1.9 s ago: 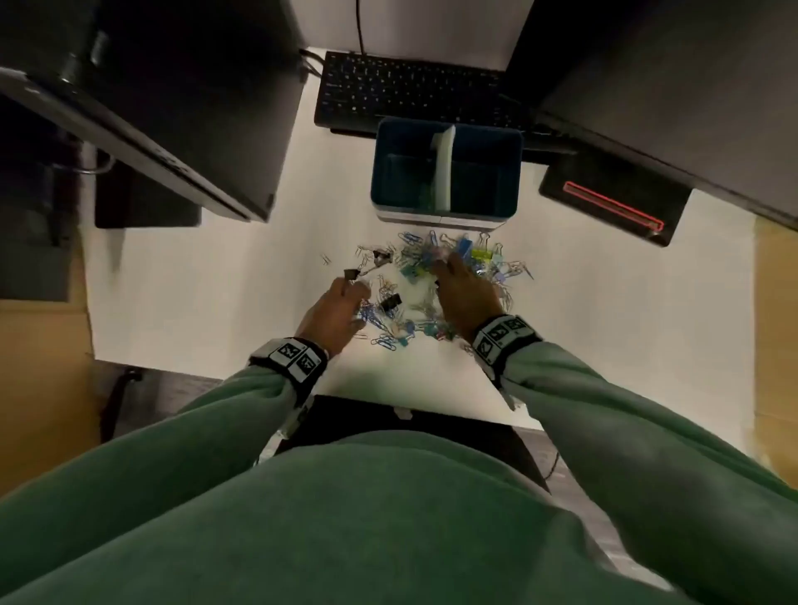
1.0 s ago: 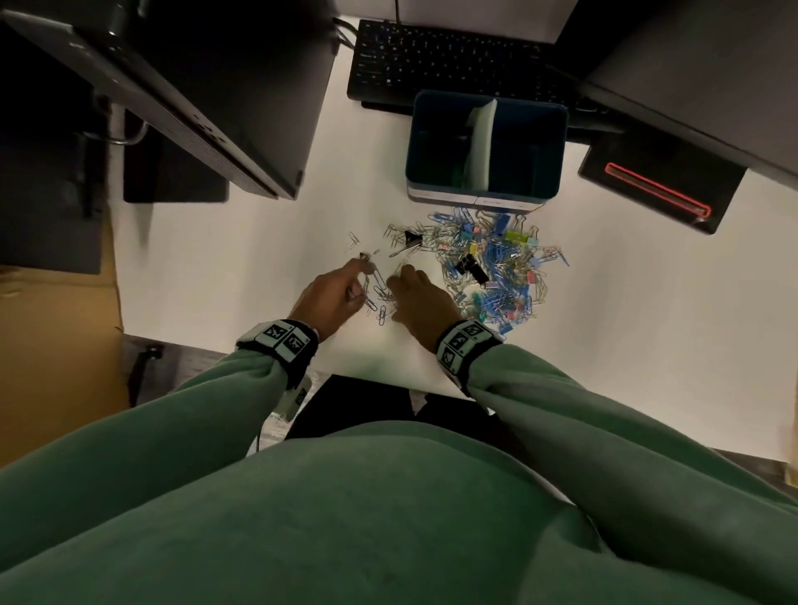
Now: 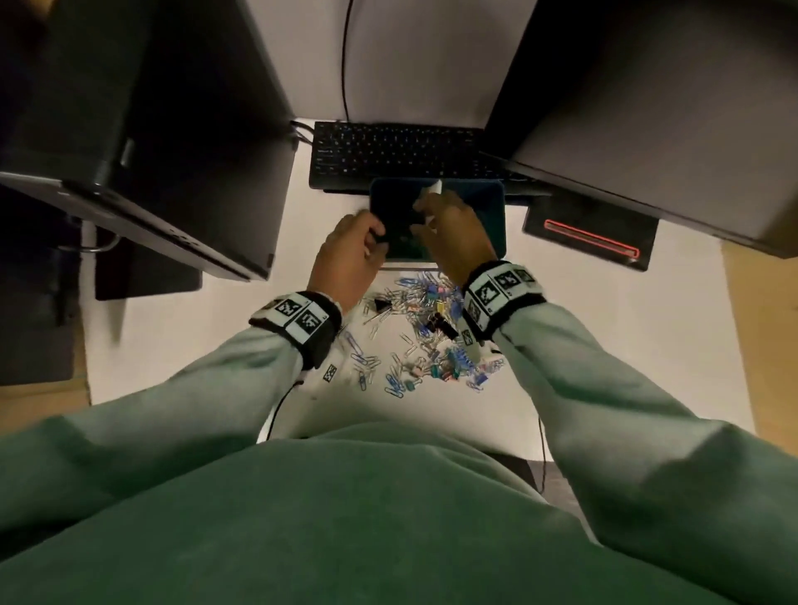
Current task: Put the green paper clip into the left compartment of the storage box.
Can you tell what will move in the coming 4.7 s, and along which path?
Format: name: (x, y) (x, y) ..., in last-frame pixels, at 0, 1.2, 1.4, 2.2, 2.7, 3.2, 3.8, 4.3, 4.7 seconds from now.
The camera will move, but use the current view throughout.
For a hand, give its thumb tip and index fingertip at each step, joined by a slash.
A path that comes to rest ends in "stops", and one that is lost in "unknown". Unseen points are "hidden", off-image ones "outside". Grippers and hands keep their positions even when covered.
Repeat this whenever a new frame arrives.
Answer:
small black binder clip: (382, 304) (324, 336) (279, 326) (296, 304) stops
left hand: (383, 249)/(381, 237) (318, 341)/(316, 334) (274, 332)/(271, 329) (370, 358)/(368, 338) (368, 320)/(367, 314) (365, 273)/(361, 245) (402, 402)/(393, 347) (382, 345)/(377, 342) (390, 264)/(384, 259)
right hand: (419, 226)/(418, 215) (366, 326)/(331, 296) (362, 346)/(327, 320) (388, 364)/(386, 332) (410, 321)/(412, 317) (410, 276)/(414, 254) (440, 373)/(438, 348) (407, 341)/(407, 340) (429, 281)/(426, 282)

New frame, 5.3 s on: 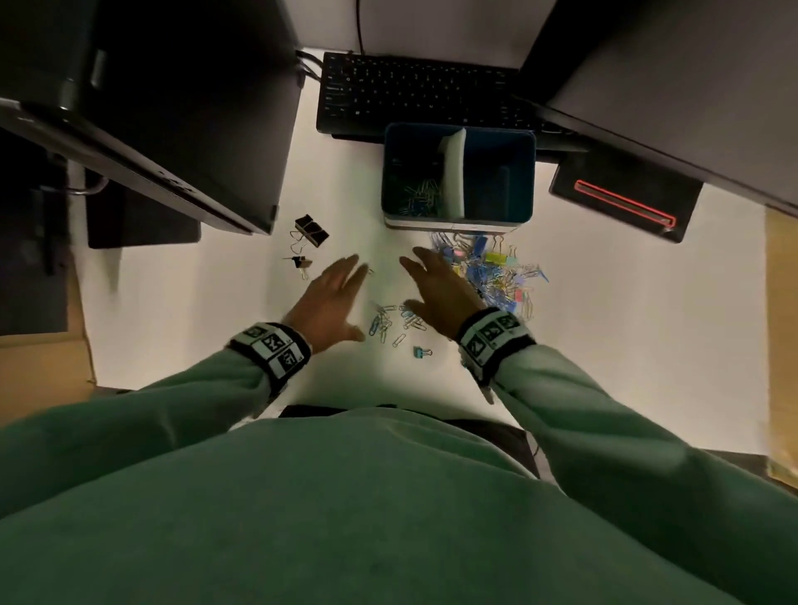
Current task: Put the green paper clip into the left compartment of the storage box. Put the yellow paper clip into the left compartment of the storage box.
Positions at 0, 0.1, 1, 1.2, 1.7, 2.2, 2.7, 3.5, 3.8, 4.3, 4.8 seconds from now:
small yellow binder clip: hidden hidden hidden hidden hidden hidden hidden hidden (439, 277) (376, 262) hidden
left hand: (366, 336)/(361, 267) (369, 338)/(372, 282) (387, 305)/(386, 301) (409, 222)/(406, 217) (347, 326)/(343, 314) (404, 354)/(403, 312) (395, 323)/(396, 319) (440, 281)/(452, 248) (440, 286)/(443, 275) (378, 272)/(381, 272) (368, 282)/(373, 249)
right hand: (410, 301)/(406, 261) (413, 323)/(406, 278) (428, 298)/(430, 298) (441, 200)/(441, 199) (450, 313)/(450, 297) (431, 329)/(433, 296) (433, 316)/(436, 319) (456, 283)/(446, 271) (483, 304)/(480, 303) (443, 278)/(434, 253) (454, 273)/(451, 262)

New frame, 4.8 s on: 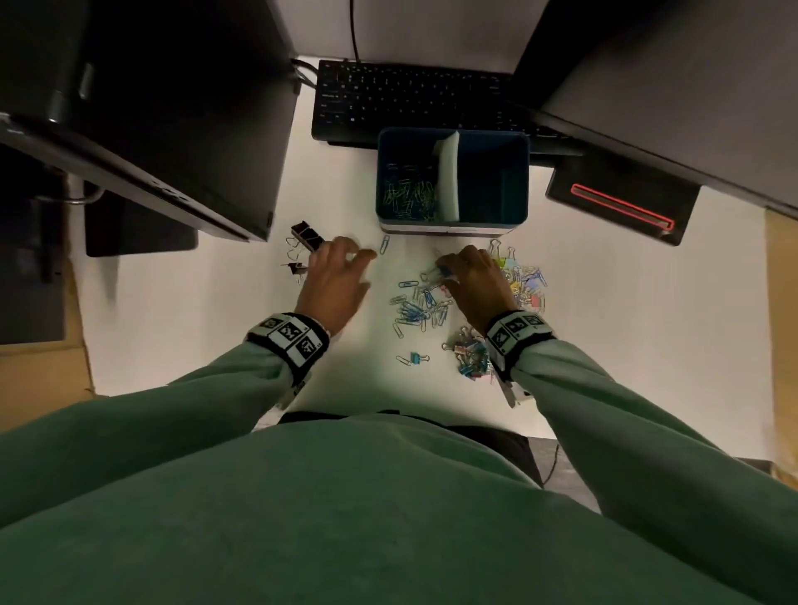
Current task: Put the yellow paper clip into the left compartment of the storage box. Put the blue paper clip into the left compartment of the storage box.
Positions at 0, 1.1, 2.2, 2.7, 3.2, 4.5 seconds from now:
bunch of blue paper clips: (415, 312) (400, 289) hidden hidden hidden hidden
left hand: (364, 288)/(369, 255) (400, 295)/(397, 290) (403, 315)/(398, 304) (404, 204)/(402, 197) (419, 287)/(430, 252) (396, 367)/(392, 348)
right hand: (450, 278)/(447, 267) (444, 289)/(441, 287) (445, 310)/(442, 310) (430, 190)/(427, 186) (472, 285)/(477, 271) (427, 332)/(415, 327)

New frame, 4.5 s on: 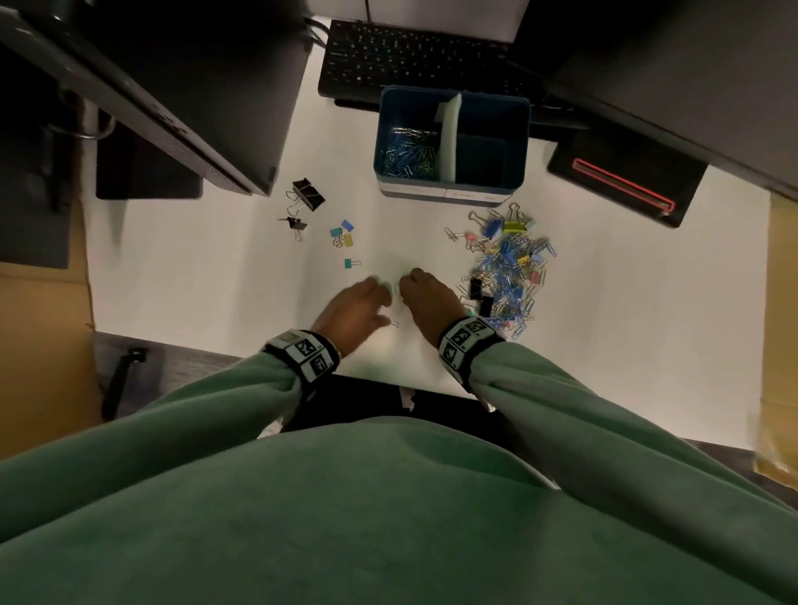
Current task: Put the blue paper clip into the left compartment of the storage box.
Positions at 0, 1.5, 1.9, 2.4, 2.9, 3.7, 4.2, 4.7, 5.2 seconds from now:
left hand: (384, 326)/(382, 308) (451, 324)/(454, 302) (421, 293)/(425, 276) (449, 332)/(452, 315) (427, 327)/(430, 306) (433, 266)/(430, 272) (428, 162)/(425, 160) (402, 309)/(390, 296) (429, 329)/(423, 315)
right hand: (417, 294)/(406, 289) (481, 302)/(478, 286) (528, 292)/(517, 279) (488, 335)/(485, 306) (497, 291)/(493, 287) (491, 275)/(486, 263) (478, 307)/(475, 298) (479, 310)/(484, 277) (487, 316)/(494, 283)

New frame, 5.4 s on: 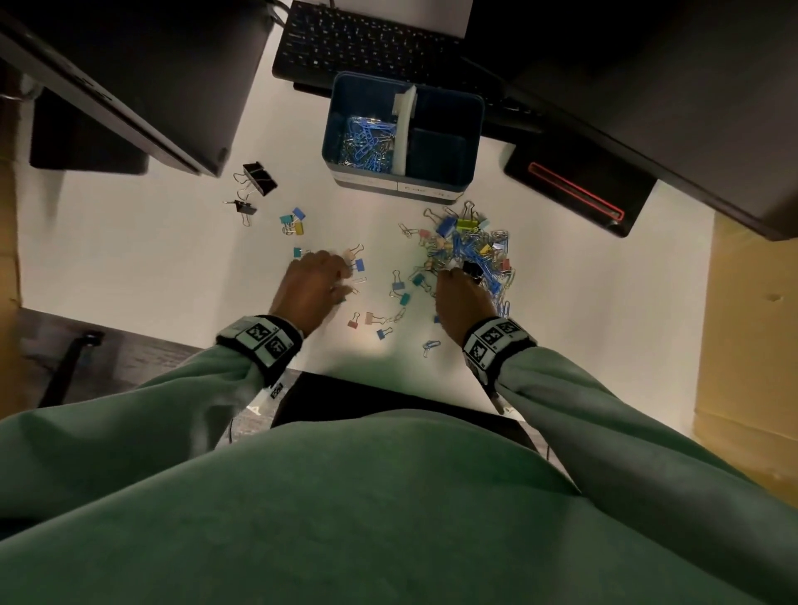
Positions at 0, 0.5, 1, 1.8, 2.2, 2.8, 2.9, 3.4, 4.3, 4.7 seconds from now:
left hand: (349, 296)/(346, 282) (350, 290)/(357, 294) (383, 331)/(388, 332) (431, 349)/(433, 321) (420, 319)/(417, 312) (352, 127)/(352, 124) (349, 140)/(359, 123) (418, 278)/(406, 262) (385, 253)/(392, 248) (391, 270)/(400, 268)
right hand: (439, 302)/(444, 281) (419, 302)/(417, 307) (408, 310)/(399, 294) (451, 331)/(463, 320) (457, 307)/(466, 314) (386, 120)/(375, 123) (384, 130)/(372, 131) (432, 270)/(431, 261) (447, 277)/(432, 256) (450, 262)/(453, 248)

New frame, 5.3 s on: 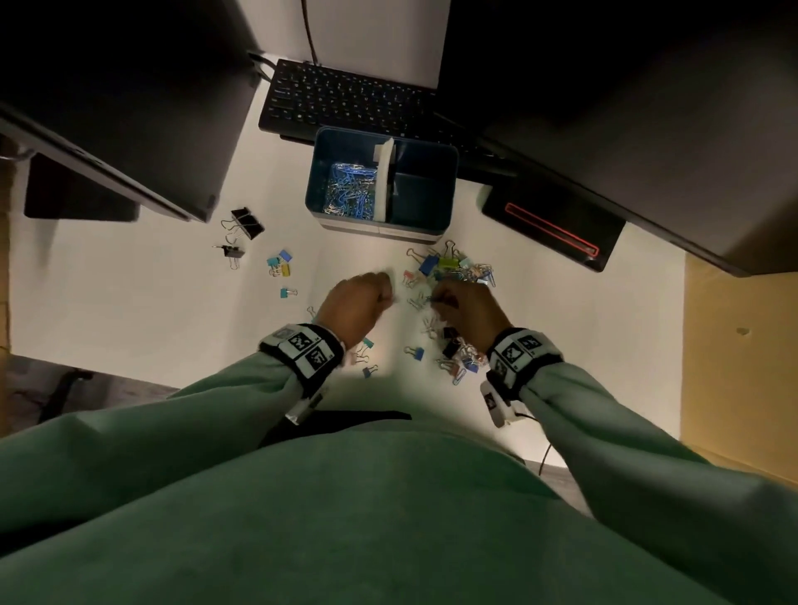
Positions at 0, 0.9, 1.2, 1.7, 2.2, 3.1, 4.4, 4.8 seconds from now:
left hand: (388, 298)/(384, 301) (356, 320)/(348, 308) (345, 323)/(349, 317) (399, 279)/(406, 265) (368, 283)/(371, 276) (398, 289)/(403, 288) (387, 336)/(389, 314) (379, 333)/(384, 313)
right hand: (435, 304)/(434, 305) (442, 338)/(446, 319) (464, 342)/(463, 318) (433, 292)/(425, 268) (444, 281)/(447, 270) (434, 314)/(433, 317) (433, 328)/(429, 318) (419, 328)/(410, 310)

